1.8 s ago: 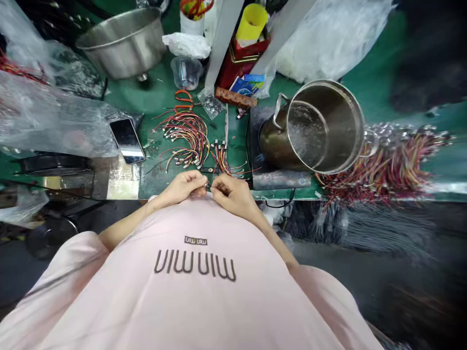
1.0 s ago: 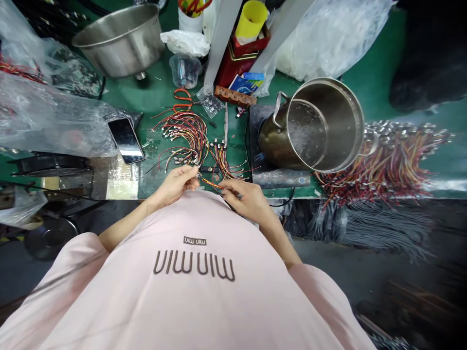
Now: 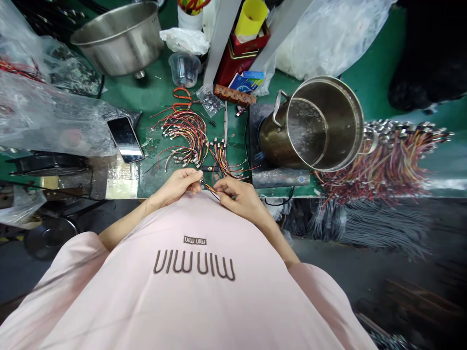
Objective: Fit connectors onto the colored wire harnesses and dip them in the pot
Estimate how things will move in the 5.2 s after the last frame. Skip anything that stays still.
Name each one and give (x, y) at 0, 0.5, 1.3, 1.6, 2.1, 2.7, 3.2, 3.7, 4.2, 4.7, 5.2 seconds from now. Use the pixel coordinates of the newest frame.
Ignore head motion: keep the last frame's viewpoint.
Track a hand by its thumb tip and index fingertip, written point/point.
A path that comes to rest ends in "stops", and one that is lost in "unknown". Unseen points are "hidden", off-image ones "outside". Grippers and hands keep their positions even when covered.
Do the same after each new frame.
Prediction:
multicolored wire harness: (213, 192) (215, 195) (214, 196) (214, 196) (213, 191) (208, 187) (211, 185) (211, 184) (212, 182) (214, 190) (214, 190)
left hand: (205, 172)/(198, 184) (205, 176)/(199, 185) (204, 175)/(199, 185) (204, 176)/(198, 185) (205, 176)/(198, 184) (206, 175)/(199, 182) (205, 169)/(198, 180) (207, 171)/(199, 181) (204, 176)/(206, 173) (204, 185)/(207, 178) (205, 185)/(208, 179)
right hand: (222, 196)/(214, 192) (220, 195)/(221, 193) (229, 192)/(218, 198) (222, 198)/(215, 200) (221, 194)/(217, 196) (210, 185)/(210, 189) (213, 190)/(209, 185) (213, 186)/(214, 187) (214, 185)/(218, 186) (217, 188)/(217, 188) (218, 190)/(215, 193)

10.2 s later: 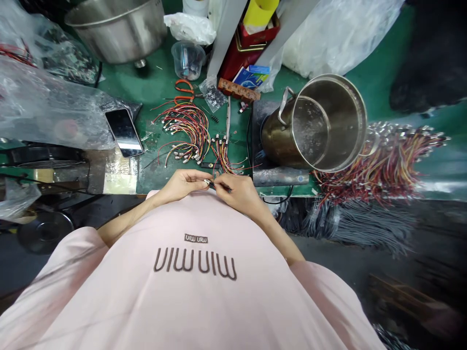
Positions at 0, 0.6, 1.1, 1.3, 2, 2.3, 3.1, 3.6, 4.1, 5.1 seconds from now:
multicolored wire harness: (216, 185) (214, 184) (220, 191) (220, 192) (221, 190) (220, 190) (232, 169) (226, 161) hidden hidden
multicolored wire harness: hidden hidden hidden hidden hidden hidden hidden hidden (216, 150) (212, 166)
left hand: (210, 186)/(211, 178) (209, 184)/(211, 177) (208, 181)/(213, 174) (206, 181)/(212, 174) (208, 178)/(212, 171) (209, 180)/(212, 173) (210, 178)/(213, 164) (205, 174)/(207, 168) (200, 174)/(202, 171) (202, 169)/(207, 166)
right hand: (217, 185)/(214, 189) (214, 183)/(213, 186) (213, 184)/(217, 186) (214, 185)/(216, 187) (217, 181)/(219, 179) (216, 182)/(217, 182) (243, 180)/(237, 186) (229, 156)/(230, 156) (219, 153)/(217, 153) (218, 156)/(218, 163)

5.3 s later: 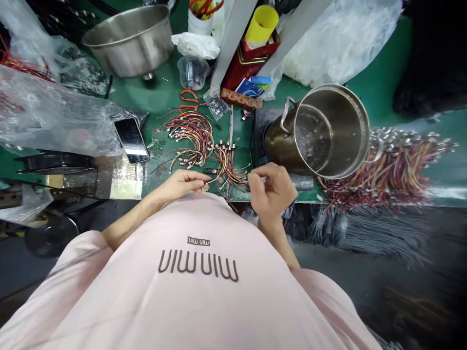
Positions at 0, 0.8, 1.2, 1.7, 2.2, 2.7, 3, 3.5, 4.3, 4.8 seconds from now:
multicolored wire harness: (217, 176) (216, 192) (216, 190) (216, 192) (221, 197) (220, 197) (220, 196) (215, 192) (220, 189) (223, 188)
left hand: (207, 185)/(211, 180) (208, 190)/(213, 182) (209, 188)/(212, 181) (211, 189)/(212, 186) (211, 188)/(211, 185) (211, 192)/(211, 188) (211, 194)/(211, 188) (211, 191)/(210, 186) (211, 188)/(209, 183) (209, 179)/(206, 184)
right hand: (245, 172)/(244, 174) (223, 195)/(231, 208) (219, 195)/(216, 188) (218, 194)/(217, 194) (228, 195)/(227, 199) (227, 197)/(221, 200) (226, 197)/(222, 201) (220, 191)/(217, 195) (223, 191)/(220, 193) (223, 191)/(220, 191)

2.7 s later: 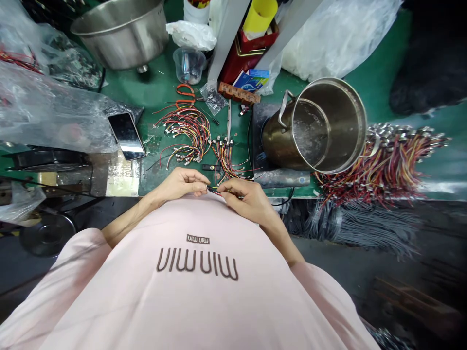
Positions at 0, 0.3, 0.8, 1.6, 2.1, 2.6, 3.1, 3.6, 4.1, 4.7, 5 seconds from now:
multicolored wire harness: (217, 193) (218, 192) (213, 188) (218, 185) (221, 184) (217, 183) stops
left hand: (208, 188)/(209, 184) (208, 190)/(209, 184) (208, 187)/(207, 182) (208, 184)/(207, 179) (206, 175)/(203, 180) (207, 171)/(205, 178) (209, 172)/(202, 182) (206, 170)/(201, 178) (207, 175)/(207, 178) stops
right hand: (224, 193)/(218, 196) (223, 193)/(219, 197) (217, 187)/(214, 191) (220, 187)/(217, 189) (221, 187)/(217, 187) (223, 188)/(219, 189) (218, 185)/(214, 188) (220, 186)/(216, 185) (221, 185)/(218, 188) stops

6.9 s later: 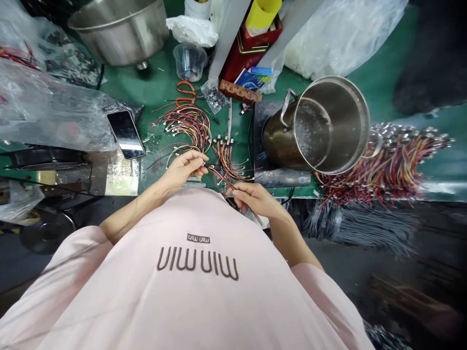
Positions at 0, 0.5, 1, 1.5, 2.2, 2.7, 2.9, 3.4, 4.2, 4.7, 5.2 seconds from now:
multicolored wire harness: (225, 181) (244, 147) hidden hidden hidden hidden hidden hidden hidden hidden hidden
multicolored wire harness: hidden hidden hidden (199, 159) (209, 173) (220, 190) (215, 193) (217, 183) (219, 180) (221, 184) (216, 184)
left hand: (204, 160)/(206, 161) (202, 161)/(204, 156) (197, 174)/(199, 172) (197, 169)/(197, 165) (215, 187)/(212, 192) (202, 166)/(213, 167) (204, 173)/(211, 169) (204, 173)/(201, 163) (206, 174)/(205, 164) (210, 179)/(208, 168) (210, 182)/(209, 172)
right hand: (232, 193)/(227, 197) (244, 159)/(239, 160) (217, 162)/(215, 160) (202, 159)/(206, 161) (203, 191)/(198, 182) (226, 194)/(224, 203) (227, 199)/(218, 199) (229, 192)/(222, 189) (230, 189)/(226, 182) (227, 192)/(226, 193) (220, 185)/(220, 188)

